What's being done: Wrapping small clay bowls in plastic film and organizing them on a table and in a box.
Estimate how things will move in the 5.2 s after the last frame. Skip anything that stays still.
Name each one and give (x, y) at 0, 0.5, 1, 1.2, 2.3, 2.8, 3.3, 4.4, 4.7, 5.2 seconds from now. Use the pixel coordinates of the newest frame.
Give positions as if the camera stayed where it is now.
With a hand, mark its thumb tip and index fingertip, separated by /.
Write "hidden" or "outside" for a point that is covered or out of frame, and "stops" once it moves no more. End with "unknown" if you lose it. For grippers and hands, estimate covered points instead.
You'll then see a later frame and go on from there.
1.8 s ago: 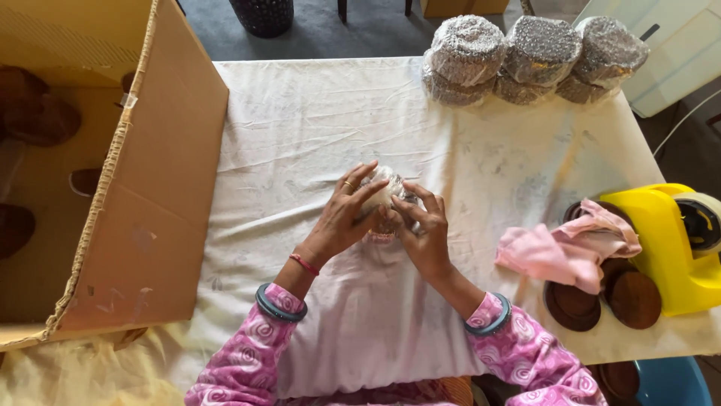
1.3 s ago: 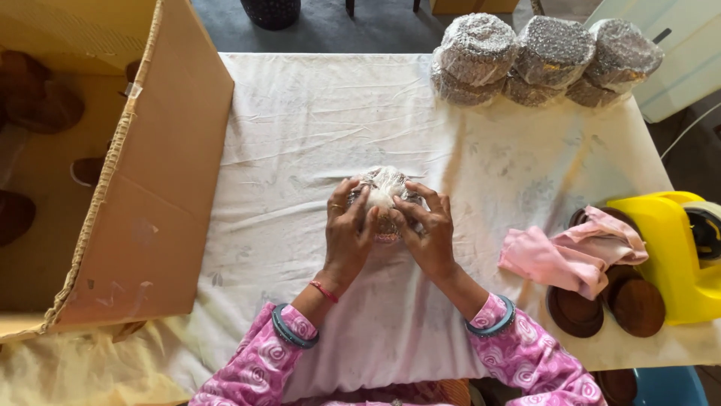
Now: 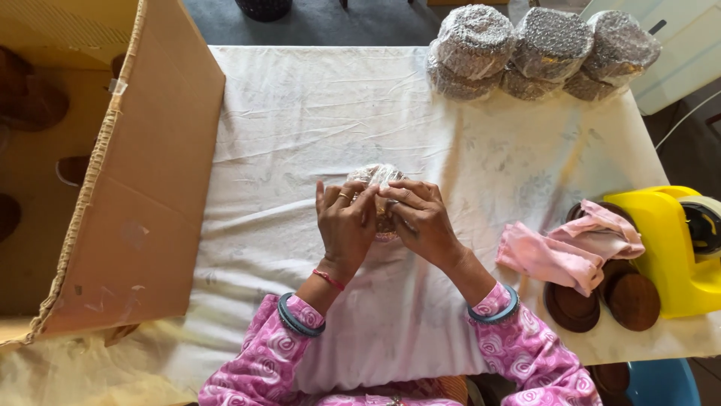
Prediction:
left hand: (372, 200)/(376, 185) (388, 211)/(373, 188) (400, 232)/(371, 182) (396, 236)/(373, 184) (384, 237)/(383, 191) (383, 237)/(380, 194) (381, 243)/(381, 202) stops
right hand: (392, 213)/(387, 208) (419, 197)/(414, 184) (403, 210)/(394, 193) (401, 216)/(393, 198) (393, 218)/(389, 202) (400, 221)/(398, 210) (670, 288)/(674, 281) (719, 270)/(714, 267) (704, 275)/(708, 274) (696, 260)/(720, 256)

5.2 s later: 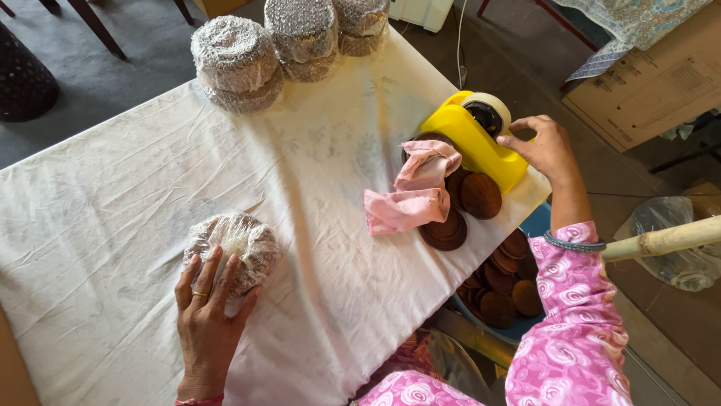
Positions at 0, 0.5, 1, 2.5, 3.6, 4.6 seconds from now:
right hand: (500, 141)/(513, 128) (491, 134)/(521, 138) (496, 134)/(510, 140) (484, 93)/(475, 79) (503, 104)/(496, 96) (511, 112)/(506, 102)

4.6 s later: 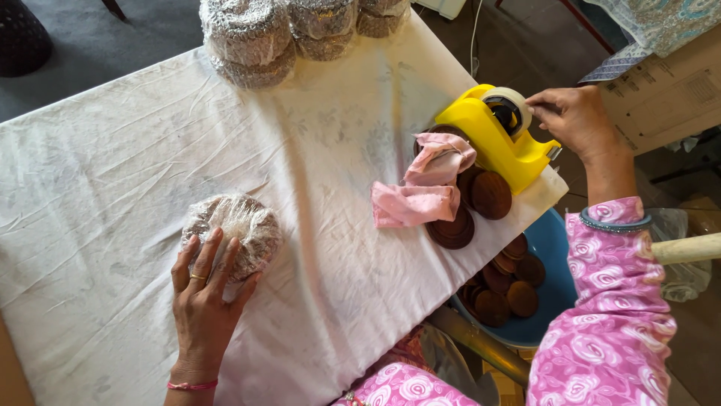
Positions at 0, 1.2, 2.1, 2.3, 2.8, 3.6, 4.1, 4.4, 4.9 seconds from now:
strip of clear tape: hidden hidden (562, 162) (577, 163) (555, 165) (560, 160) (557, 160) (559, 162) (569, 158)
right hand: (531, 109)/(527, 98) (532, 114)/(544, 106) (576, 173)/(583, 169) (595, 175)/(601, 171) (552, 178)/(559, 177) (569, 159)/(563, 156) (566, 162)/(566, 162) (570, 163)/(568, 161) (579, 156)/(580, 160)

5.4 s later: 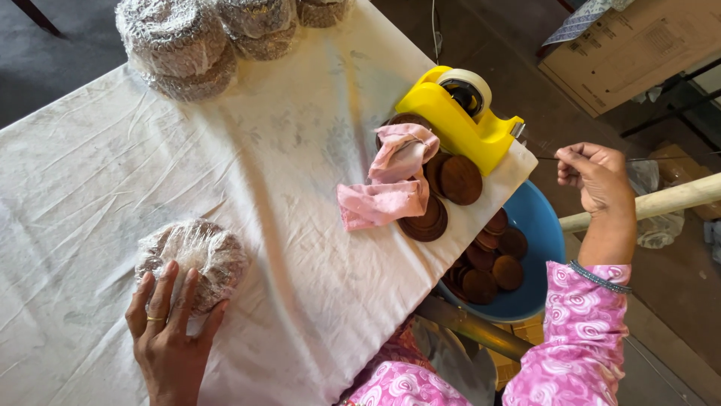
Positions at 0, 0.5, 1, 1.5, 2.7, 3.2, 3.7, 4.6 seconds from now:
plastic-wrapped clay bowl: (191, 266) (191, 266) (192, 262) (188, 261) (175, 265) stops
strip of clear tape: (542, 147) (524, 147) (524, 147) (536, 147) (160, 246) stops
left hand: (222, 304)/(193, 272) (221, 303)/(192, 273) (220, 299)/(192, 269) (222, 296)/(193, 267) (223, 287)/(184, 258) (224, 279)/(191, 255) (224, 281)/(193, 256) (225, 278)/(197, 257)
right hand: (564, 151)/(563, 155) (531, 157)/(532, 161) (525, 154)/(527, 156) (544, 148)/(550, 158) (155, 245)/(177, 243) (154, 243)/(189, 230) (140, 244)/(187, 229) (147, 247)/(184, 226)

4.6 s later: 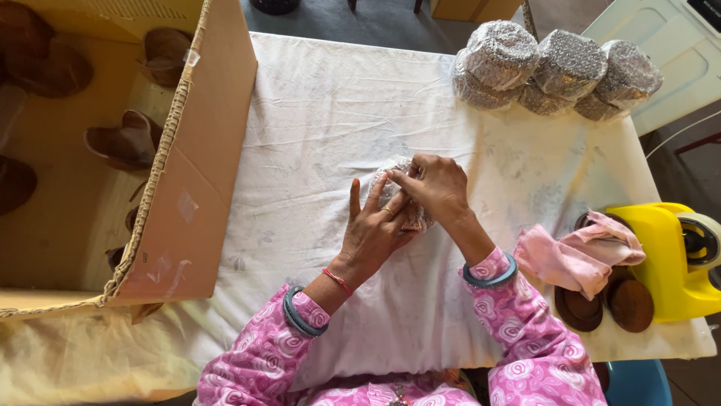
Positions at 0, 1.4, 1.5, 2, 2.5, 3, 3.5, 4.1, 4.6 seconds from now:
strip of clear tape: (392, 175) (403, 174) (403, 174) (417, 185) hidden hidden hidden hidden hidden
left hand: (416, 229)/(415, 202) (416, 234)/(418, 200) (416, 234)/(418, 201) (416, 235)/(417, 198) (415, 237)/(417, 199) (416, 236)/(410, 190) (416, 230)/(400, 177) (368, 188)/(364, 162) (358, 186)/(360, 172)
right hand: (390, 172)/(415, 177) (403, 174)/(401, 163) (404, 175)/(401, 170) (425, 192)/(424, 186) (432, 205)/(424, 198) (461, 184)/(459, 172) (432, 197)/(437, 175) (439, 198)/(445, 175) (434, 207)/(427, 201)

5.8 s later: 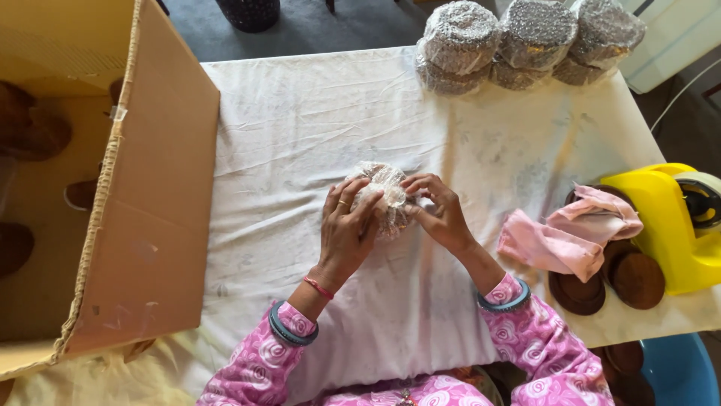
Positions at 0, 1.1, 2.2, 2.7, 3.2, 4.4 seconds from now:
strip of clear tape: hidden hidden outside outside (523, 234) (394, 202)
left hand: (378, 212)/(382, 192) (388, 223)/(383, 203) stops
right hand: (408, 208)/(408, 195) (669, 251)/(680, 248) outside outside (527, 238)/(524, 234) (390, 204)/(410, 192)

